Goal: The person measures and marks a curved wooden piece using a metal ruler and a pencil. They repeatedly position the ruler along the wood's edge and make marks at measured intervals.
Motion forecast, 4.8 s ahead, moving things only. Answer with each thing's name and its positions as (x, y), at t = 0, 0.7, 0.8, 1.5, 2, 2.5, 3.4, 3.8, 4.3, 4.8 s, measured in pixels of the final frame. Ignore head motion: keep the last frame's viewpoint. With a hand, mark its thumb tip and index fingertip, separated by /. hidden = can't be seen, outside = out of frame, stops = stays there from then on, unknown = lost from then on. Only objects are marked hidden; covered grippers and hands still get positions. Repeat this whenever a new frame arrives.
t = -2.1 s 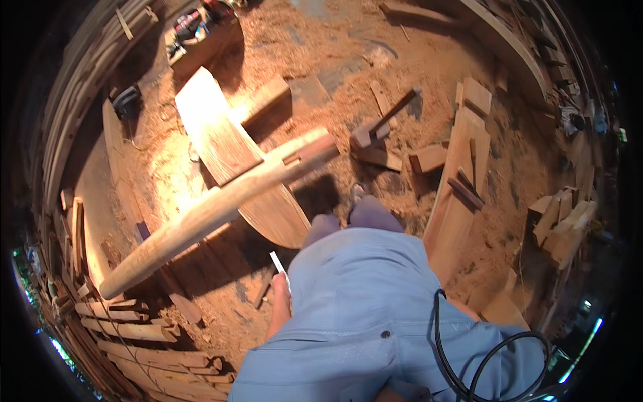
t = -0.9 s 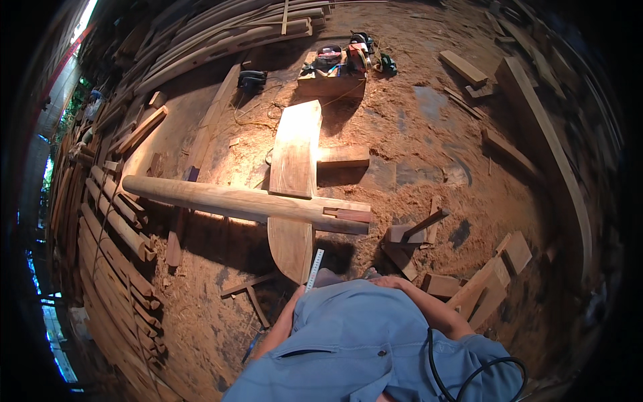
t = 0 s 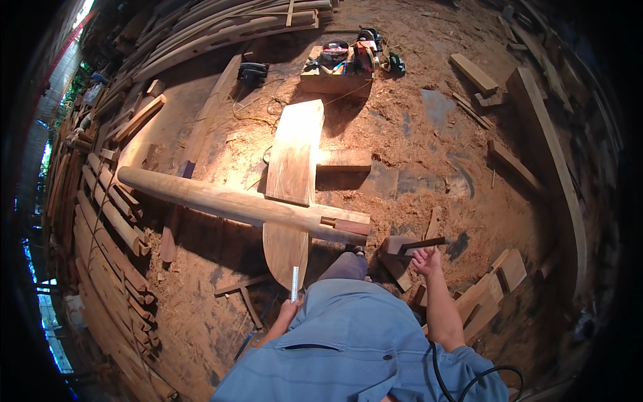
metal ruler: (294, 289) (320, 165) (319, 157) (426, 161) (435, 131) (426, 107) (397, 72) (399, 65) (387, 48) (360, 50)
left hand: (298, 298)/(294, 304) (324, 170)/(327, 166) (330, 167)/(332, 164) (369, 73)/(393, 79) (356, 74)/(362, 84) (344, 102)/(341, 112) (348, 73)/(345, 83) (356, 79)/(362, 89) (374, 75)/(373, 78) (376, 71)/(379, 77)
right hand: (436, 246)/(424, 247) (345, 181)/(342, 175) (333, 178)/(329, 172) (429, 167)/(431, 172) (433, 137)/(433, 141) (426, 111)/(427, 114) (400, 71)/(406, 75) (405, 64)/(407, 67) (395, 49)/(397, 51) (366, 50)/(367, 50)

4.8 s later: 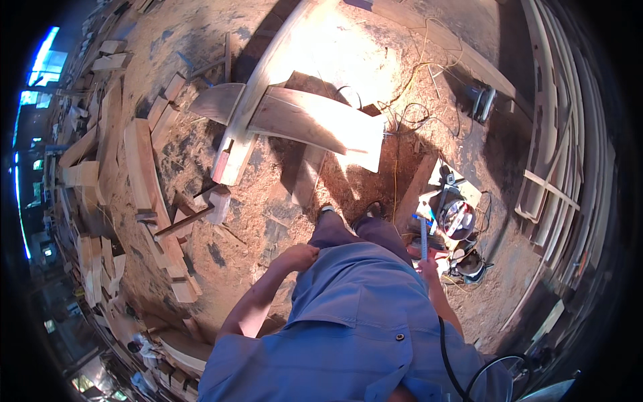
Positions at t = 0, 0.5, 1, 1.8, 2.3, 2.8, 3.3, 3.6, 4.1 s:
metal ruler: (424, 249) (448, 179) (441, 139) (458, 100) (422, 51) (343, 13) (302, 31) (297, 40) (290, 49)
left hand: (317, 256)/(316, 255) (332, 218)/(335, 217) (376, 195)/(379, 193) (427, 132)/(424, 142) (404, 74)/(409, 80) (368, 56)/(365, 57) (337, 50)/(338, 58) (319, 36)/(320, 44) (314, 48)/(320, 51)
right hand: (420, 257)/(419, 260) (446, 188)/(445, 191) (447, 153)/(447, 154) (466, 108)/(466, 110) (434, 57)/(435, 59) (354, 13)/(357, 15) (316, 21)/(317, 23) (309, 28)/(311, 29) (299, 41)/(307, 38)

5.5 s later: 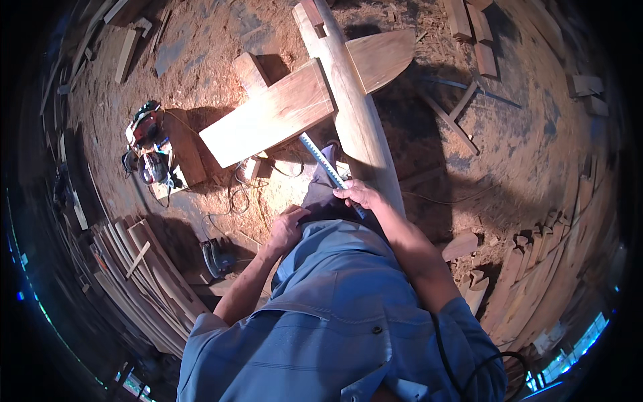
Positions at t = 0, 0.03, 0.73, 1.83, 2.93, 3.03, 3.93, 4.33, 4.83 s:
metal ruler: (333, 175) (332, 175) (340, 180) (323, 186) (339, 159) (338, 153) (292, 102) (283, 98) (313, 61)
dark pencil: hidden hidden hidden hidden (331, 169) (334, 185) (319, 128) (385, 80) (412, 67)
left hand: (299, 223)/(308, 212) (299, 222)/(309, 212) (307, 232)/(308, 226) (281, 221)/(284, 226) (318, 185)/(323, 188) (331, 183)/(334, 189) (290, 112)/(300, 117) (282, 96)/(283, 97) (318, 62)/(319, 66)
right hand: (334, 191)/(342, 194) (334, 191)/(342, 193) (338, 197)/(344, 199) (324, 204)/(331, 208) (350, 166)/(341, 178) (349, 163)/(339, 174) (314, 126)/(308, 133) (378, 76)/(370, 75) (404, 63)/(397, 74)

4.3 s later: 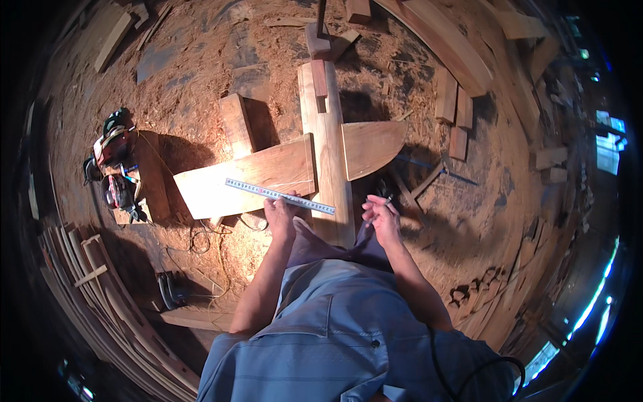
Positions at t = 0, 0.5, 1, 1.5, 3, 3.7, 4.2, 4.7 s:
metal ruler: (280, 197) (320, 174) (363, 167) (398, 174) (461, 41) outside outside outside
dark pencil: (380, 209) (402, 190) (447, 179) (477, 207) (490, 55) outside outside outside
left hand: (281, 196)/(280, 195) (326, 179)/(324, 180) (362, 164)/(361, 165) (401, 171)/(397, 171) (471, 56)/(467, 57) (449, 5)/(447, 9) outside outside/(438, 1)
right hand: (375, 206)/(367, 199) (398, 188)/(387, 192) (442, 177)/(437, 180) (474, 200)/(469, 203) (487, 58)/(486, 65) (461, 1)/(458, 7) outside outside

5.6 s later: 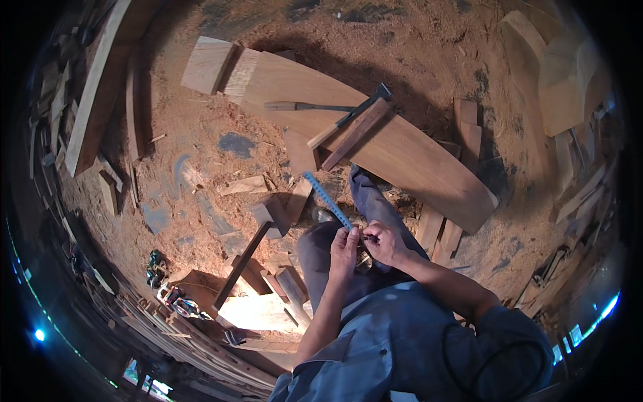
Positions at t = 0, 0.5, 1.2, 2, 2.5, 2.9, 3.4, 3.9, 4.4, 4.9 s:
metal ruler: (336, 210) (347, 187) (326, 179) (327, 177) (313, 170) (279, 152) (269, 103) (266, 91) (271, 86) (271, 89)
dark pencil: (370, 238) (358, 213) (314, 206) (319, 202) (317, 188) (325, 143) (330, 87) (288, 53) (290, 46) (293, 44)
left hand: (353, 229)/(359, 230) (345, 216)/(345, 213) (307, 209)/(306, 206) (307, 204)/(309, 204) (301, 194)/(302, 190) (274, 175)/(276, 174) (252, 121)/(254, 123) (256, 110)/(258, 112) (256, 107)/(258, 109) (254, 113)/(257, 115)
right hand: (366, 241)/(366, 236) (350, 212)/(357, 213) (310, 205)/(315, 207) (313, 204)/(315, 209) (311, 192)/(315, 194) (326, 141)/(333, 148) (320, 87)/(330, 88) (278, 59)/(284, 57) (281, 53)/(287, 50) (286, 51)/(290, 49)

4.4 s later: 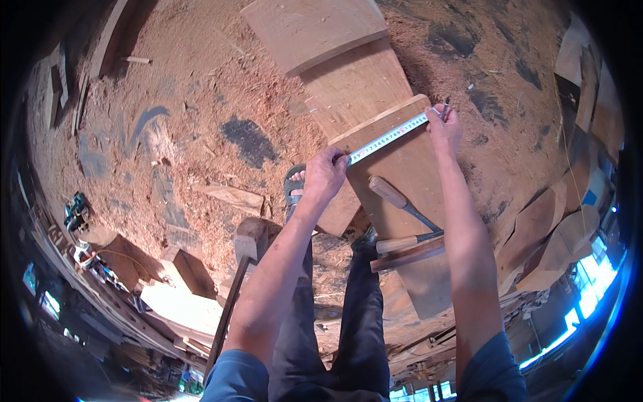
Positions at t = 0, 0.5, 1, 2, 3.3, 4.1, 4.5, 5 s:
metal ruler: (384, 141) (377, 139) (378, 138) (375, 135) (378, 136) (318, 333) (338, 341) (306, 342)
dark pencil: (444, 112) (448, 112) (449, 109) (433, 115) (442, 112) (406, 309) (402, 315) (334, 335)
left hand: (347, 157)/(343, 155) (332, 156)/(332, 157) (333, 152)/(334, 155) (325, 153)/(325, 156) (335, 151)/(332, 155) (328, 348)/(329, 350) (352, 353)/(351, 353) (313, 355)/(314, 353)
right hand: (427, 107)/(432, 106) (431, 109)/(435, 107) (433, 108)/(435, 106) (422, 113)/(428, 109) (426, 109)/(430, 105) (406, 313)/(407, 307) (400, 317)/(402, 312) (331, 339)/(337, 332)

